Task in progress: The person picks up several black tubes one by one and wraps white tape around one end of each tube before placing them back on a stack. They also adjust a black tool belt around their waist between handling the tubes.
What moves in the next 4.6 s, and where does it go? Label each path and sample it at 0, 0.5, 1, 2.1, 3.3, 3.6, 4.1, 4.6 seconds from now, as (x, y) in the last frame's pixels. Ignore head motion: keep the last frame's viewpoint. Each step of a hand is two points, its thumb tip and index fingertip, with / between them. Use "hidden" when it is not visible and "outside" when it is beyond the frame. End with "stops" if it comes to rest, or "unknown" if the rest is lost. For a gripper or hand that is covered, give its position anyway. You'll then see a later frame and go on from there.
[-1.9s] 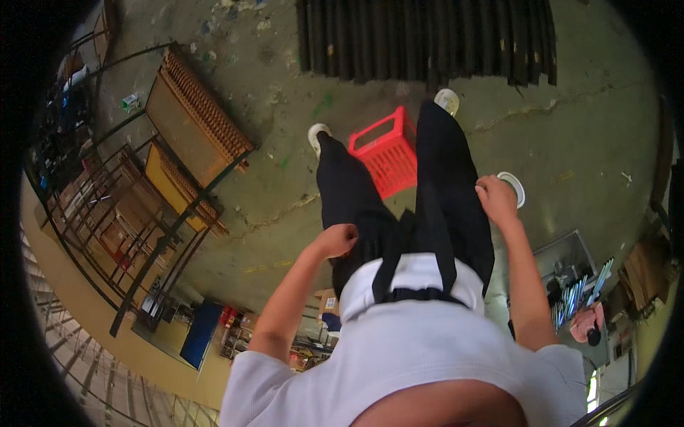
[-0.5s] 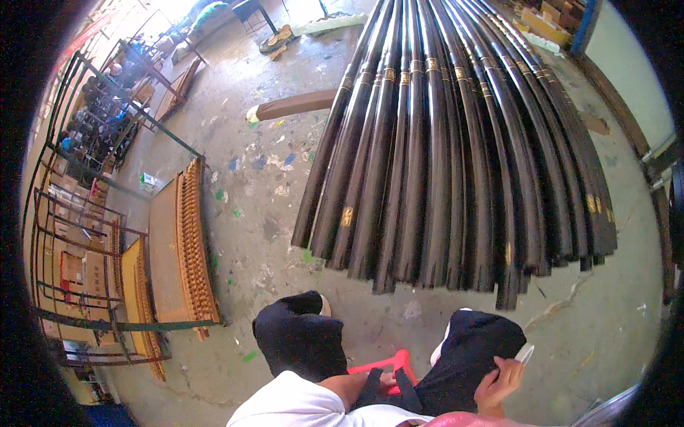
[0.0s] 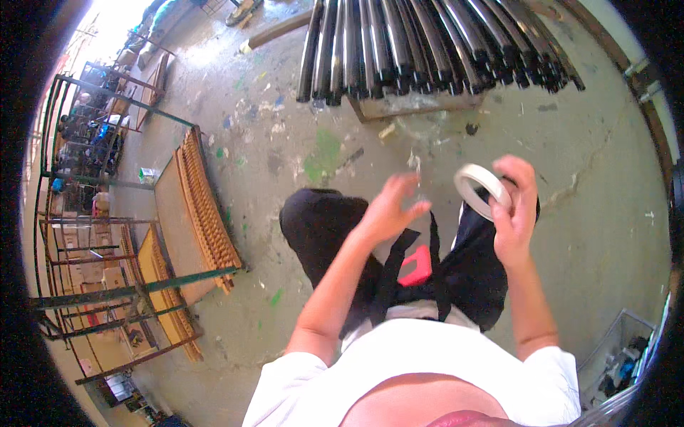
white tape roll: (482, 192) (439, 252) (404, 156) (403, 155) (412, 173) (410, 173) (405, 184) (407, 221)
black tube with gold band: (310, 51) (310, 51) (310, 51) (310, 51) (325, 26) (298, 38) (322, 145) (401, 185)
left hand: (425, 217)/(414, 180) (397, 231)/(400, 203) (398, 160)/(391, 142) (391, 157)/(385, 149) (325, 38)/(330, 50) (306, 61)/(306, 73) (330, 180)/(326, 152) (392, 258)/(362, 212)
right hand: (502, 206)/(502, 169) (478, 291)/(443, 205) (406, 174)/(403, 126) (405, 161)/(401, 157) (407, 174)/(409, 172) (406, 174)/(409, 172) (403, 192)/(402, 187) (397, 238)/(404, 240)

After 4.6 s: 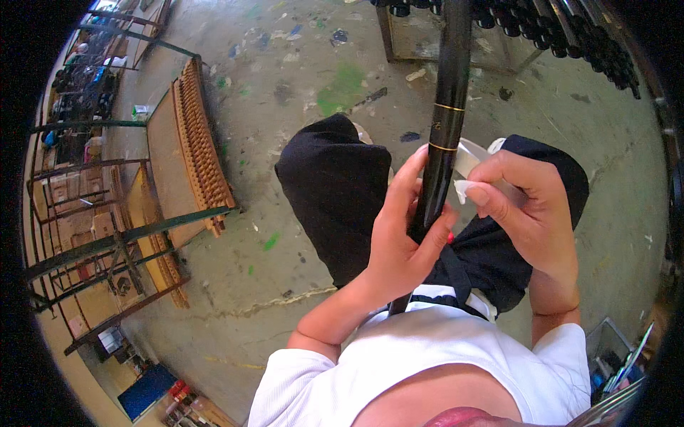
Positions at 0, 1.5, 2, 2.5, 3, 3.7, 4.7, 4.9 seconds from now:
white tape roll: (486, 171) (516, 205) (520, 206) (518, 206) (512, 202) (551, 223) (534, 207) (530, 203)
black tube with gold band: (447, 128) (480, 155) (483, 157) (480, 158) (475, 162) (449, 155) (443, 154) (453, 153)
left hand: (444, 215)/(414, 150) (460, 233)/(456, 189) (455, 243)/(435, 185) (457, 242)/(436, 179) (456, 245)/(425, 179) (459, 244)/(432, 223) (433, 238)/(427, 218) (425, 245)/(437, 213)
right hand: (473, 191)/(477, 194) (487, 191)/(487, 206) (487, 202)/(493, 210) (489, 206)/(493, 211) (488, 204)/(488, 202) (528, 214)/(539, 227) (502, 203)/(518, 215) (499, 198)/(519, 212)

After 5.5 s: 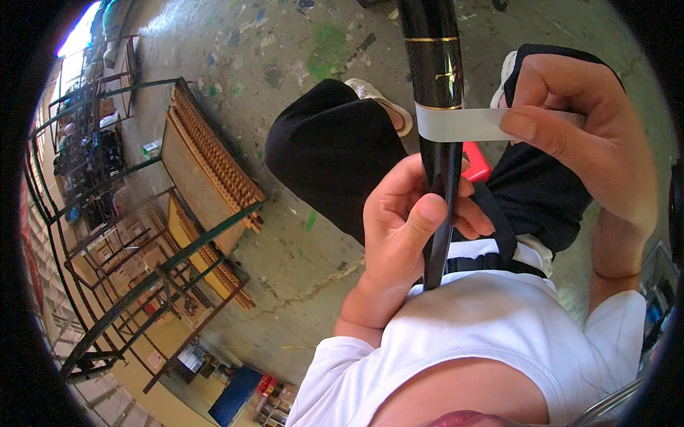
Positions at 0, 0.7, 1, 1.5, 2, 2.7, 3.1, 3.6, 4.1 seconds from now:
white tape roll: (556, 121) (536, 116) (513, 116) (504, 117) (444, 125) (454, 133) (502, 133) (475, 146) (498, 144)
black tube with gold band: (436, 77) (440, 77) (464, 78) (472, 66) (482, 54) (477, 46) (453, 41) (466, 38) (435, 29)
left hand: (441, 179)/(450, 154) (455, 209)/(446, 159) (472, 226)/(465, 173) (468, 237)/(449, 159) (464, 222)/(468, 165) (466, 256)/(460, 161) (464, 223)/(448, 166) (450, 222)/(472, 177) (493, 232)/(448, 168)
right hand: (508, 128)/(539, 135) (469, 129)/(508, 134) (471, 127)/(461, 120) (488, 129)/(456, 99) (483, 126)/(450, 98) (492, 149)/(458, 114) (479, 140)/(451, 110) (474, 160)/(445, 134) (470, 160)/(452, 131)

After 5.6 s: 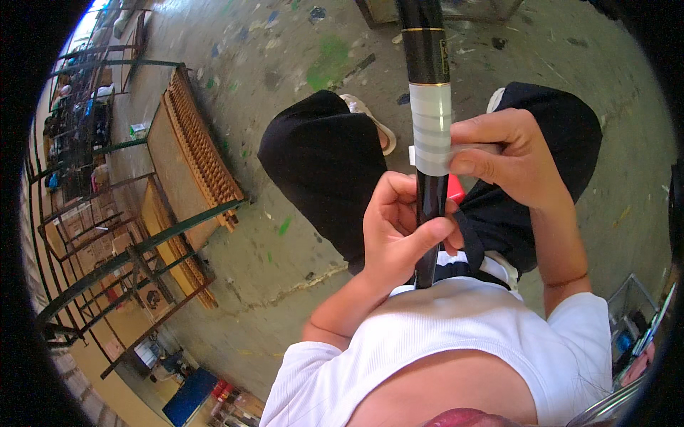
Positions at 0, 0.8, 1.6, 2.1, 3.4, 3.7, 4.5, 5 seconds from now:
white tape roll: (462, 153) (459, 140) (456, 129) (459, 137) (449, 102) (424, 115) (414, 74) (420, 62)
black tube with gold band: (427, 64) (450, 72) (453, 70) (455, 71) (405, 47) (397, 33) hidden hidden
left hand: (446, 226)/(431, 180) (424, 200)/(439, 176) (431, 214)/(439, 171) (432, 203)/(428, 155) (433, 205)/(416, 135) (350, 143)/(427, 122) outside outside
right hand: (451, 164)/(434, 141) (457, 153)/(436, 134) (458, 138)/(433, 122) (458, 144)/(434, 131) (447, 105)/(411, 102) (411, 90)/(401, 101) (397, 70)/(395, 75) (405, 68)/(400, 71)

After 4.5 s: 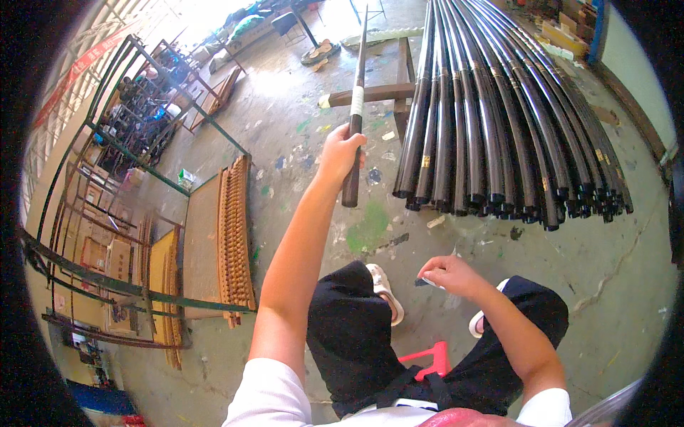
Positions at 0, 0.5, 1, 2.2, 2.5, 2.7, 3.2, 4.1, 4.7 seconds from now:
white tape roll: (436, 282) (444, 275) hidden (443, 278) (449, 284) (460, 327) (459, 355) (457, 355) (465, 359)
black tube with gold band: (358, 91) (386, 82) (383, 216) (383, 216) (383, 216) (383, 216) (383, 216) hidden hidden
black tube with gold band: (420, 96) (420, 96) (416, 99) (388, 84) (398, 255) (393, 314) (421, 301) (439, 326) (445, 328)
left hand: (365, 138)/(362, 136) (374, 121)/(359, 100) (406, 103)/(406, 117) (389, 99)/(381, 103) (408, 282)/(389, 224) (427, 347)/(377, 287) (440, 359)/(429, 348) (428, 373)/(405, 349) (426, 375)/(411, 347)
right hand: (425, 277)/(422, 278) (431, 278)/(426, 278) (431, 282)/(428, 281) (433, 280)/(430, 278) (456, 289)/(441, 263) (477, 335)/(467, 290) (462, 379)/(457, 346) (438, 355)/(447, 361) (445, 355)/(455, 364)

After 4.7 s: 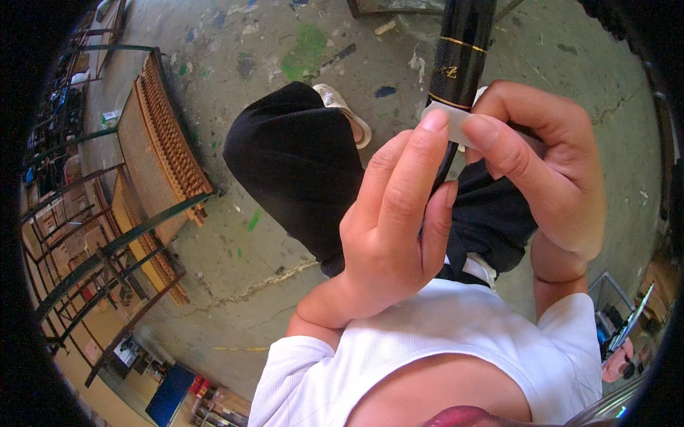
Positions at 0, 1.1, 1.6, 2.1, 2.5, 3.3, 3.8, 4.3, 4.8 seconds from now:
white tape roll: (513, 139) (519, 141) (513, 147) (541, 179) (525, 153) (504, 154) (516, 151) (467, 141) (442, 124)
black tube with gold band: (456, 75) (463, 82) (450, 92) (427, 92) (420, 90) (433, 90) (454, 87) (472, 106) (468, 82)
left hand: (437, 187)/(399, 123) (448, 187)/(395, 103) (448, 200)/(399, 134) (441, 207)/(413, 164) (415, 195)/(419, 156) (406, 197)/(425, 150) (436, 198)/(423, 148) (452, 230)/(426, 177) (443, 220)/(426, 164)
right hand: (474, 129)/(490, 155) (483, 134)/(496, 163) (478, 149)/(485, 154) (528, 178)/(536, 185) (501, 150)/(517, 168) (488, 151)/(507, 163) (472, 148)/(483, 163) (468, 163)/(433, 128) (467, 150)/(443, 120)

